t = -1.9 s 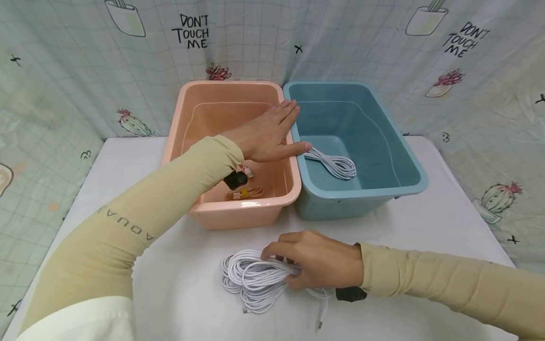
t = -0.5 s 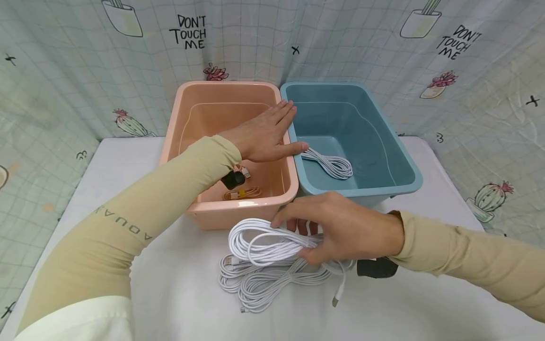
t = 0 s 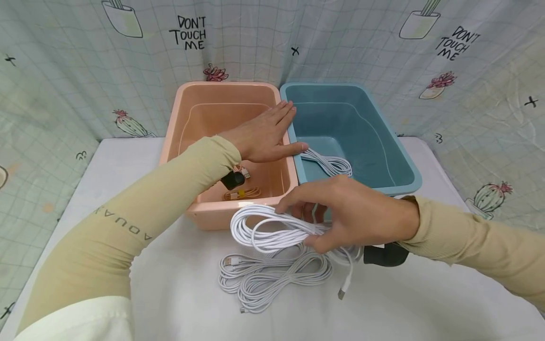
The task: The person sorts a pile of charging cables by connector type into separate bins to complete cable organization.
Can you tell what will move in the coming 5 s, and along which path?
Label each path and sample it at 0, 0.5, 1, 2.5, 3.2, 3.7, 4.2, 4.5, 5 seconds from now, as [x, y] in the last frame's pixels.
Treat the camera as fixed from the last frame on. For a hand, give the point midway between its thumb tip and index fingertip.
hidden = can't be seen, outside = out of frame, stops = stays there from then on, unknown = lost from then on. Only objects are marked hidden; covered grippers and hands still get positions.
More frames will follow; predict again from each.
coiled white charging cable: [296, 232] [307, 210] [317, 176] [338, 112] [337, 116] [335, 121] [333, 126] stops
right hand: [291, 230] [301, 207] [311, 172] [336, 109] [332, 111] [329, 117] [328, 120] stops

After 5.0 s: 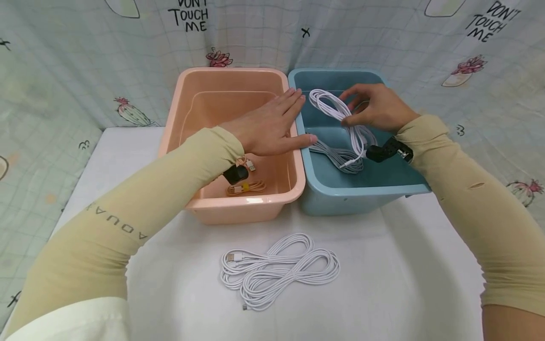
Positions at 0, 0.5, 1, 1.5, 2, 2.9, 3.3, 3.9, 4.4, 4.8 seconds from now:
coiled white charging cable: [347, 117] [338, 148] stops
right hand: [339, 111] [342, 108] [341, 107] [340, 106] [339, 109] [335, 131] [326, 169] [306, 236] [293, 264] [286, 276]

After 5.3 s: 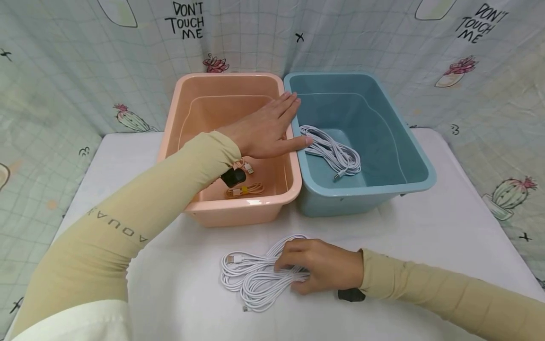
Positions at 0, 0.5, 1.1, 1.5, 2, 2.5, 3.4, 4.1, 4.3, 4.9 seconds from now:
thick coiled white charging cable: [288, 275] [287, 275] [286, 276] [285, 278] [286, 280] [288, 287] [290, 284] [291, 282] [293, 281] [298, 274]
right hand: [282, 283] [280, 281] [280, 279] [280, 282] [283, 283] [284, 288] [283, 286] [284, 283] [286, 281] [292, 274]

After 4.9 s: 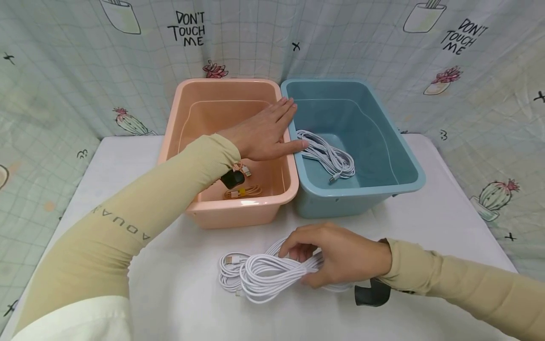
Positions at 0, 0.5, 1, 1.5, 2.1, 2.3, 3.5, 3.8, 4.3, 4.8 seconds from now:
thick coiled white charging cable: [296, 270] [302, 261] [303, 243] [312, 214] [321, 166] [327, 151] [339, 114] stops
right hand: [290, 271] [294, 262] [298, 246] [305, 216] [317, 166] [322, 151] [333, 111] [331, 108] stops

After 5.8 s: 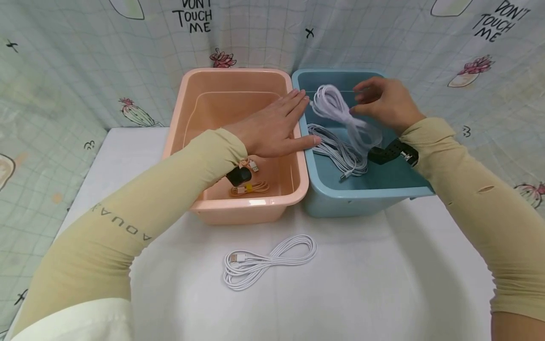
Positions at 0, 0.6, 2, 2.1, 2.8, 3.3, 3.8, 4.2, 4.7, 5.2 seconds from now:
thick coiled white charging cable: [347, 117] [340, 139] stops
right hand: [351, 100] [350, 99] [342, 97] [341, 99] [330, 123] [309, 172] [285, 235] [273, 270] [265, 269] [260, 266]

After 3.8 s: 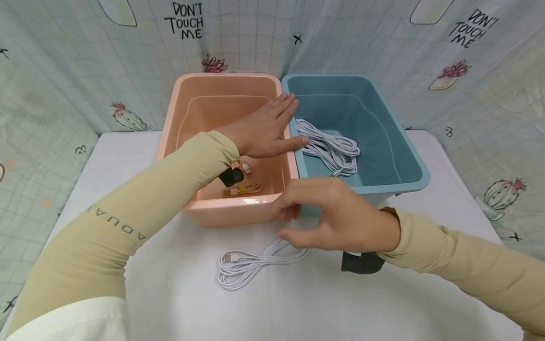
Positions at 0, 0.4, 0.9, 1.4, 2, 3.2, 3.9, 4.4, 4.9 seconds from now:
small coiled white USB cable: [262, 260] [262, 260] [262, 260] [262, 260] [262, 260] [263, 270] [266, 269] [271, 265] [279, 263]
right hand: [275, 230] [265, 265] [258, 267] [253, 265] [251, 263] [257, 274] [259, 269] [265, 264] [274, 262]

